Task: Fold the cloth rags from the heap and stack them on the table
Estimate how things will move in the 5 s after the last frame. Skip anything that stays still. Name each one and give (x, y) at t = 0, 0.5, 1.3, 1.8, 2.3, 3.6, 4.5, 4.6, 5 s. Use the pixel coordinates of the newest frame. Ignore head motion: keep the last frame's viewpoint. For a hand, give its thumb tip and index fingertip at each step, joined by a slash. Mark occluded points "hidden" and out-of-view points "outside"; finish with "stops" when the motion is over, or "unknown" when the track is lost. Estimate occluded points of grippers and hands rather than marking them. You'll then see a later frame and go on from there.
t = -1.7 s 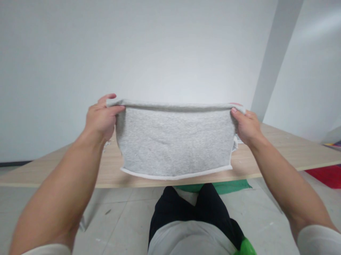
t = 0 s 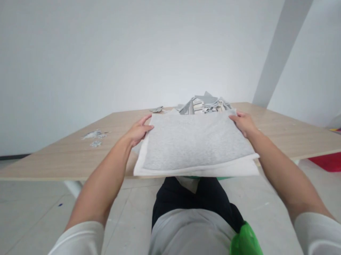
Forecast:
gray rag with white hem: (194, 143) (194, 151) (197, 154) (196, 154) (196, 153) (174, 155) stops
folded gray square rag: (137, 149) (137, 149) (142, 143) (135, 132) (131, 134) stops
left hand: (154, 128)/(153, 118) (165, 143)/(166, 139) (142, 156)/(146, 151) (152, 139)/(149, 133) (173, 144)/(170, 145) (156, 166)/(158, 163) (154, 179)/(159, 174) (156, 179)/(162, 174) (165, 176)/(168, 172)
right hand: (228, 118)/(226, 116) (220, 139)/(219, 136) (222, 142)/(221, 138) (221, 141)/(220, 137) (219, 141)/(221, 140) (199, 171)/(198, 166) (198, 180)/(191, 172) (196, 182)/(190, 174) (192, 179)/(188, 176)

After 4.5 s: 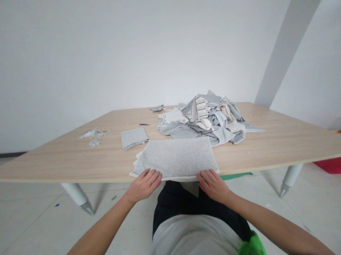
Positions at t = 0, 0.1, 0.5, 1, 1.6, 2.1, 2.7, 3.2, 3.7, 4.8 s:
gray rag with white hem: (177, 159) (176, 159) (176, 160) (174, 159) (176, 145) (171, 143) (170, 131) (173, 134) (180, 131) (180, 123)
left hand: (156, 183)/(161, 178) (158, 184)/(164, 178) (168, 180)/(171, 176) (182, 179)/(179, 174) (153, 150)/(153, 149) (141, 140)/(140, 141) (128, 115)/(127, 114) (124, 112)/(125, 106) (129, 118)/(129, 116) (124, 100)/(121, 98)
right hand: (203, 185)/(196, 176) (200, 187)/(194, 178) (196, 183)/(192, 180) (191, 180)/(193, 178) (198, 146)/(198, 144) (205, 134)/(206, 131) (218, 111)/(217, 111) (224, 102)/(224, 100) (227, 106)/(226, 101) (236, 97)/(236, 94)

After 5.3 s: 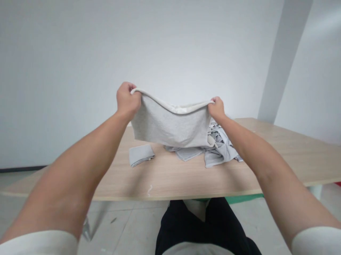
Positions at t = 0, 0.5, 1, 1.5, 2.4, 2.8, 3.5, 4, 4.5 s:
gray rag with white hem: (173, 125) (176, 166) (175, 172) (175, 165) (168, 118) (170, 133) (172, 141) (173, 140) (181, 185)
left hand: (137, 92)/(136, 90) (176, 187)/(180, 192) (188, 196)/(190, 193) (159, 183)/(161, 179) (141, 98)/(138, 101) (143, 116)/(138, 118) unknown
right hand: (211, 105)/(209, 103) (215, 165)/(211, 161) (190, 203)/(185, 190) (191, 166)/(189, 163) unknown

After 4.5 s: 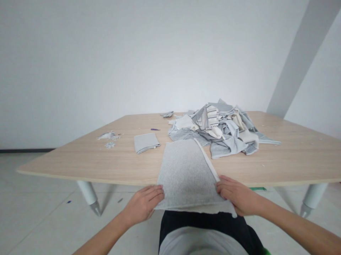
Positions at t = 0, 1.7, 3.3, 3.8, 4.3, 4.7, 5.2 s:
gray rag with white hem: (188, 174) (183, 155) (182, 156) (194, 154) (198, 156) (199, 156) (198, 154)
left hand: (155, 204)/(165, 197) (167, 145)/(164, 148) (168, 155)/(169, 155) (191, 144)/(190, 143) unknown
right hand: (229, 202)/(222, 202) (202, 140)/(204, 137) (190, 166)/(194, 165) (206, 157)/(202, 158) (211, 155)/(210, 156) (208, 158)/(210, 155) (208, 156)/(204, 155)

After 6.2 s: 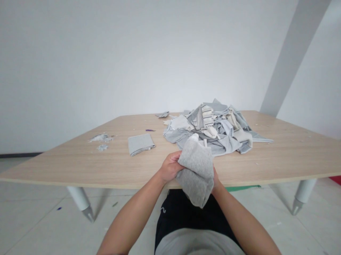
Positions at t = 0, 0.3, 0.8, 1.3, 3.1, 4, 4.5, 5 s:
gray rag with white hem: (196, 171) (195, 171) (192, 176) (187, 172) (138, 147) (135, 149) stops
thin plain gray rag: (184, 140) (184, 140) (184, 140) (184, 140) (184, 140) (192, 134) (191, 143) (193, 143)
left hand: (189, 165)/(191, 159) (187, 166)/(187, 160) (187, 170)/(189, 161) (182, 165)/(184, 165) (137, 142)/(134, 140) (187, 145)/(186, 146) (181, 138)/(178, 144) (176, 125)/(173, 134)
right hand: (209, 162)/(194, 164) (212, 169)/(193, 168) (199, 168)/(201, 160) (193, 169)/(194, 162) (189, 172)/(187, 172) (191, 167)/(190, 169) (192, 166)/(191, 169) (193, 162)/(196, 158)

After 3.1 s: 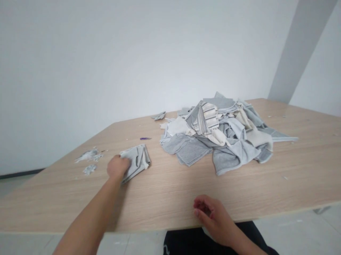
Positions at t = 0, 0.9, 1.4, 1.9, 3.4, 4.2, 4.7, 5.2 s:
thin plain gray rag: (192, 150) (195, 145) (196, 164) (199, 180) (193, 241) outside hidden hidden
left hand: (128, 159)/(124, 157) (190, 158)/(189, 158) (180, 153)/(178, 161) (170, 146)/(167, 159) (66, 140)/(71, 155) (39, 196)/(53, 183) (57, 222)/(73, 216) (64, 208)/(76, 209)
right hand: (196, 212)/(195, 209) (200, 204)/(198, 205) (200, 203)/(199, 203) (201, 193)/(204, 183) (263, 142)/(267, 132) unknown

